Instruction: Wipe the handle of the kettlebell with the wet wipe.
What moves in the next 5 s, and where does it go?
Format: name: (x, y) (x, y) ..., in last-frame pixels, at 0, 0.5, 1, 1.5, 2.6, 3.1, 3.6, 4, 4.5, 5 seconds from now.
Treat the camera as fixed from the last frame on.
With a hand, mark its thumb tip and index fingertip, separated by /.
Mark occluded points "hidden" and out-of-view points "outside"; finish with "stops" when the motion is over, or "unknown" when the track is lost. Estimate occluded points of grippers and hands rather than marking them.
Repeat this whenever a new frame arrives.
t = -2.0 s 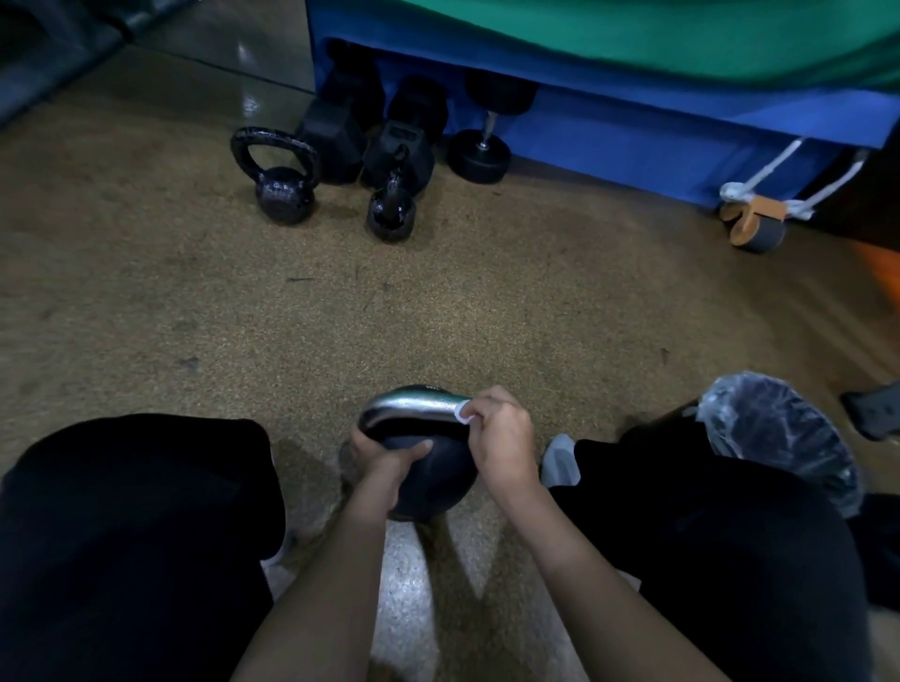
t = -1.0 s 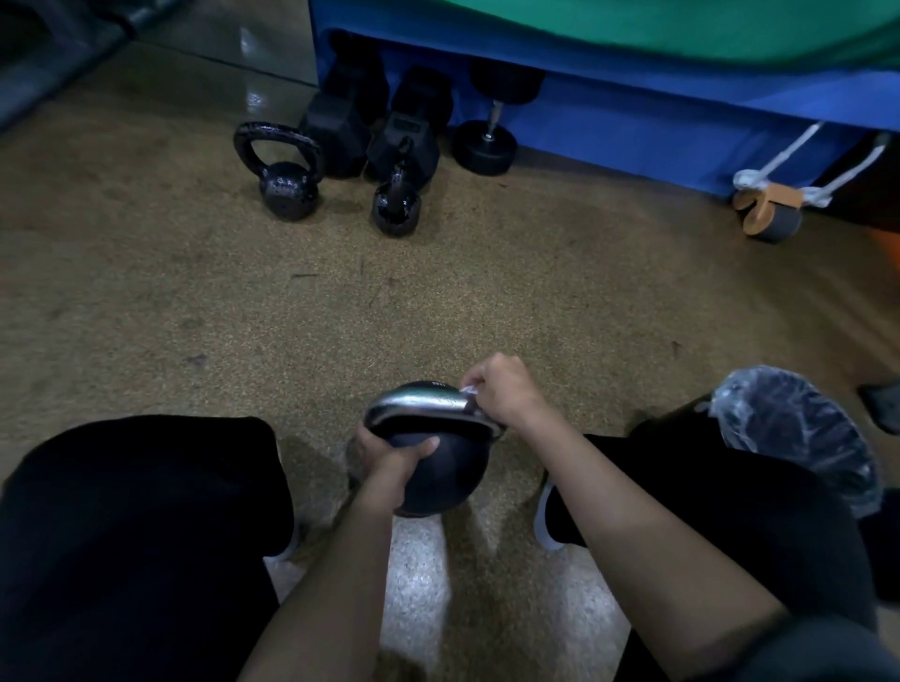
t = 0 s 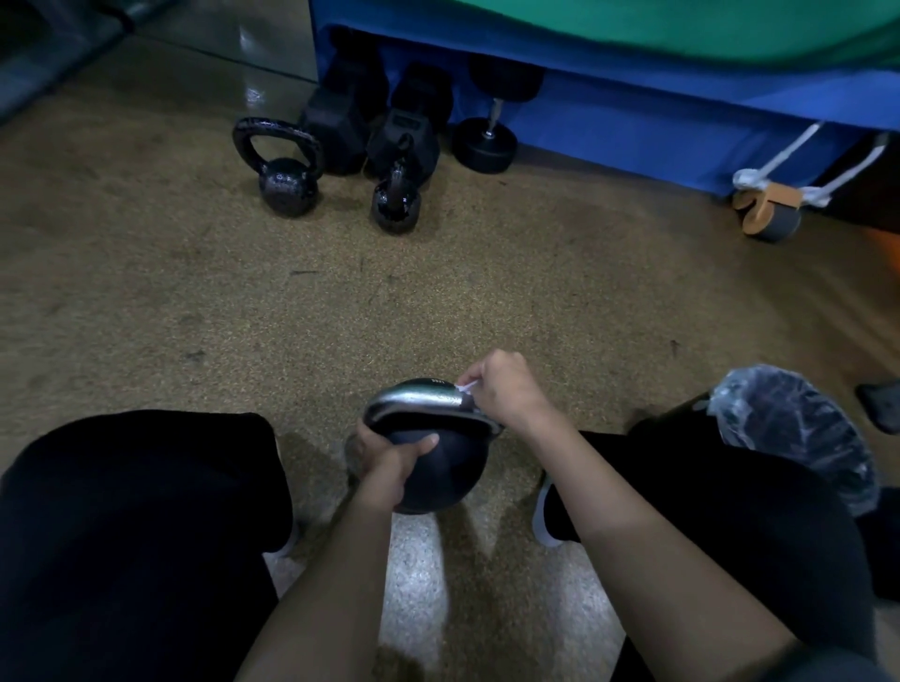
right hand: (477, 388)/(460, 385) (480, 394)/(460, 388) (477, 400)/(460, 396) (471, 406)/(454, 402) (476, 399)/(462, 398) (471, 386)/(458, 383) stops

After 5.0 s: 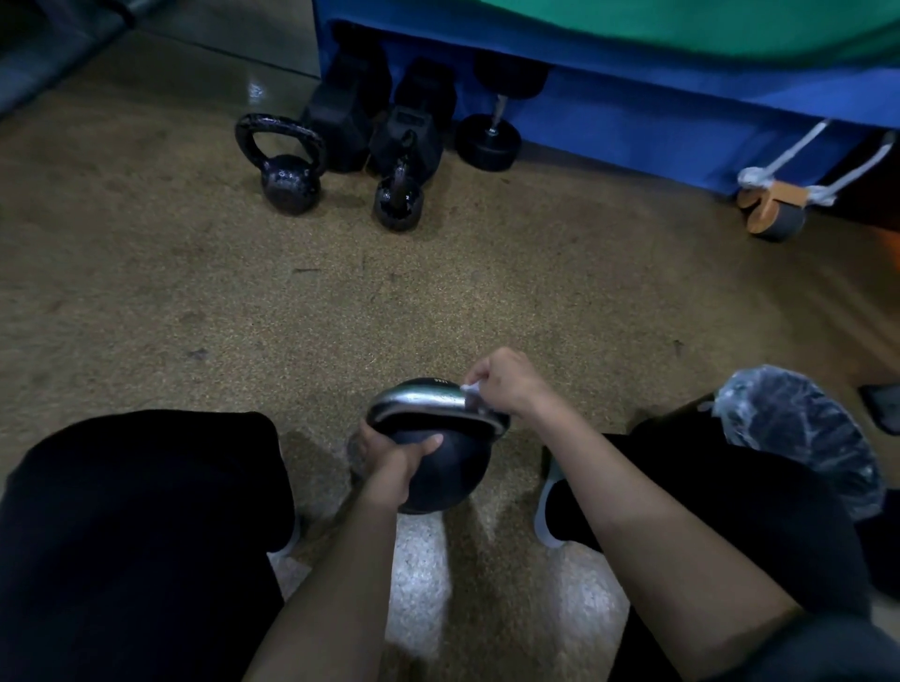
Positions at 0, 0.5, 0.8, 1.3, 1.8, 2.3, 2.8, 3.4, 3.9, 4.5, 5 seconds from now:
small white wet wipe: (471, 388) (470, 388) (469, 389) (462, 390) (464, 392) (461, 400) (452, 403) (452, 431) (454, 408) (460, 394) (455, 384)
right hand: (476, 391)/(465, 386) (480, 387)/(462, 388) (484, 389)/(463, 391) (475, 391)/(459, 388) (467, 394)/(460, 403) (474, 398)/(456, 402) (464, 409)/(447, 411) (461, 425)/(443, 426) (467, 402)/(451, 402) (473, 388)/(457, 388) (468, 380)/(454, 381)

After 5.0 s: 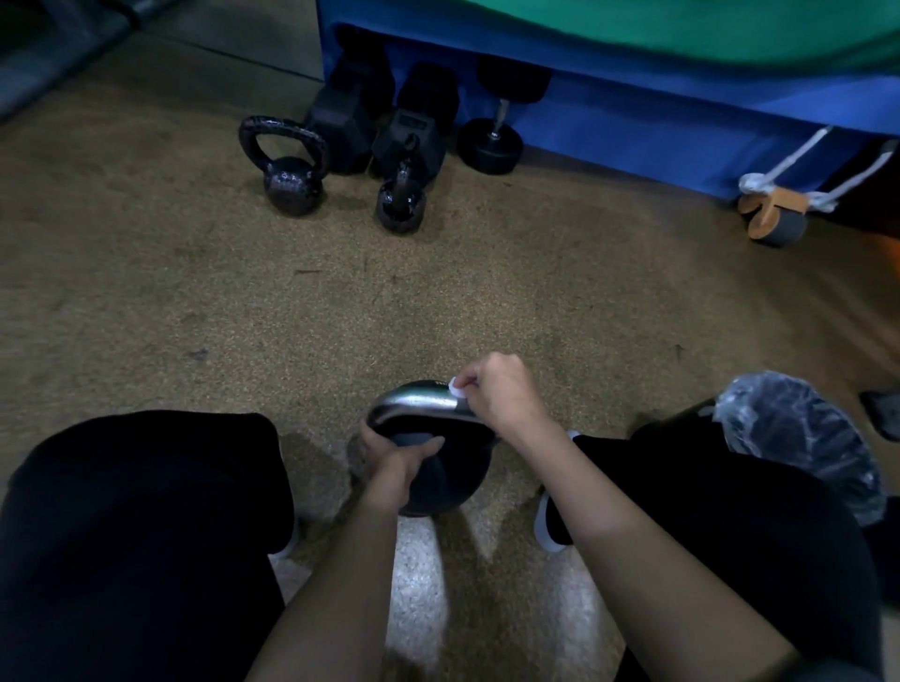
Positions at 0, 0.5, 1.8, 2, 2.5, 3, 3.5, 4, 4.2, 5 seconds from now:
small white wet wipe: (456, 387) (461, 389) (451, 387) (447, 387) (452, 389) (452, 392) (444, 405) (437, 410) (437, 409) (433, 402)
right hand: (469, 383)/(455, 384) (476, 388)/(458, 382) (471, 386)/(448, 387) (466, 393)/(444, 392) (471, 391)/(449, 393) (472, 396)/(448, 397) (464, 410)/(441, 408) (455, 416)/(435, 416) (456, 412)/(438, 412) (456, 418)/(442, 414)

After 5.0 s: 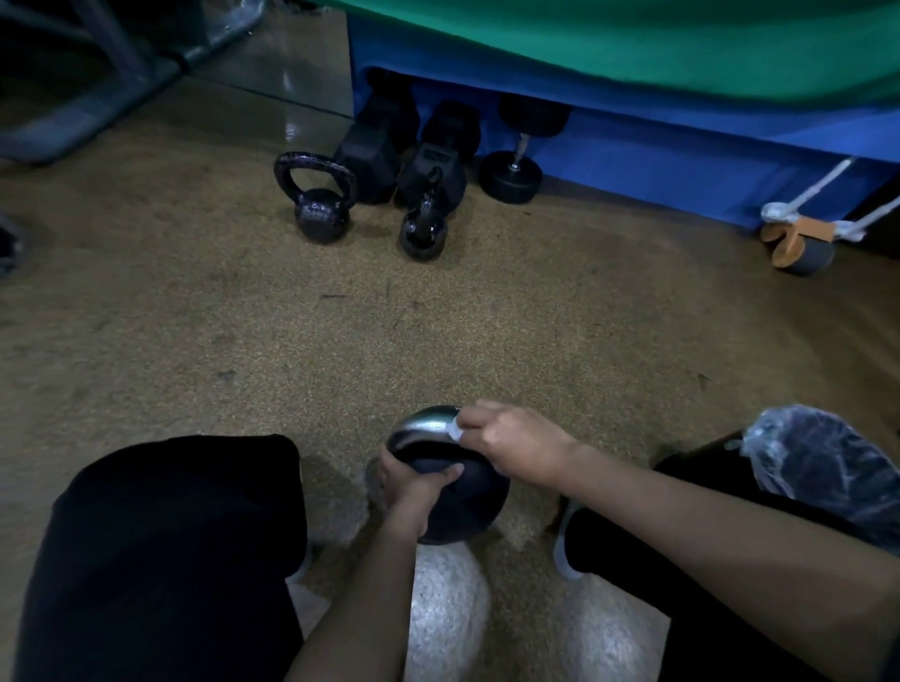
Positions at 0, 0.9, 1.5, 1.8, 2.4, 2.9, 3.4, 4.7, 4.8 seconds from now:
small white wet wipe: (454, 429) (455, 416) (457, 416) (456, 416) (460, 416) (469, 411) (464, 414) (460, 420) (467, 423)
right hand: (477, 446)/(463, 441) (472, 420)/(457, 425) (463, 413)/(455, 414) (467, 406)/(451, 409) (471, 406)/(454, 409) (474, 407)/(461, 412) stops

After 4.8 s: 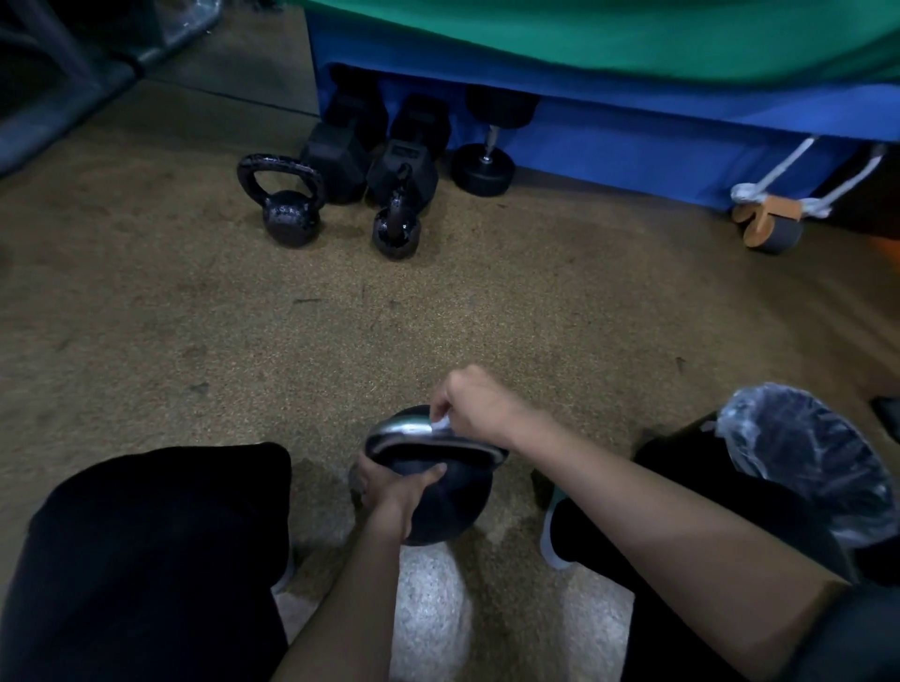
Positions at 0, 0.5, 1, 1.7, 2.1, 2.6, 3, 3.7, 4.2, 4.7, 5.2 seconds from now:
small white wet wipe: (440, 423) (429, 446) (421, 440) (431, 426) (440, 415) (436, 414) (437, 413) (426, 411) (422, 411) (427, 417) (424, 451)
right hand: (444, 413)/(430, 417) (441, 451)/(435, 442) (438, 460)/(438, 450) (444, 425)/(436, 434) (455, 404)/(437, 418) (448, 407)/(431, 413) (445, 410)/(433, 413) (438, 403)/(424, 407) (432, 407)/(422, 414) (428, 410)/(417, 414) (434, 453)/(416, 449)

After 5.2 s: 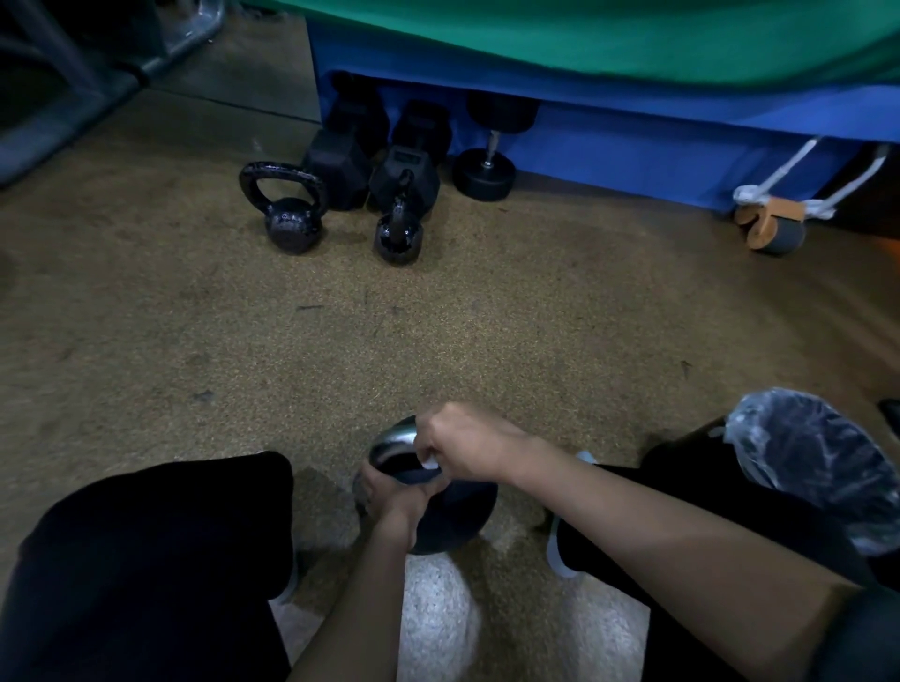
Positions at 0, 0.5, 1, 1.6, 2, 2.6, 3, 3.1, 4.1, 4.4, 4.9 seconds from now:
small white wet wipe: (429, 461) hidden hidden (428, 450) (435, 429) (424, 421) (421, 418) (421, 420) (410, 436) (405, 447) (400, 460)
right hand: (439, 463)/(421, 458) (434, 469)/(429, 465) (432, 479)/(433, 477) (445, 442)/(436, 451) (447, 421)/(439, 432) (430, 423)/(429, 426) (430, 410)/(422, 415) (432, 409)/(422, 415) (415, 436)/(414, 437) (434, 478)/(430, 468) (431, 498)/(436, 489)

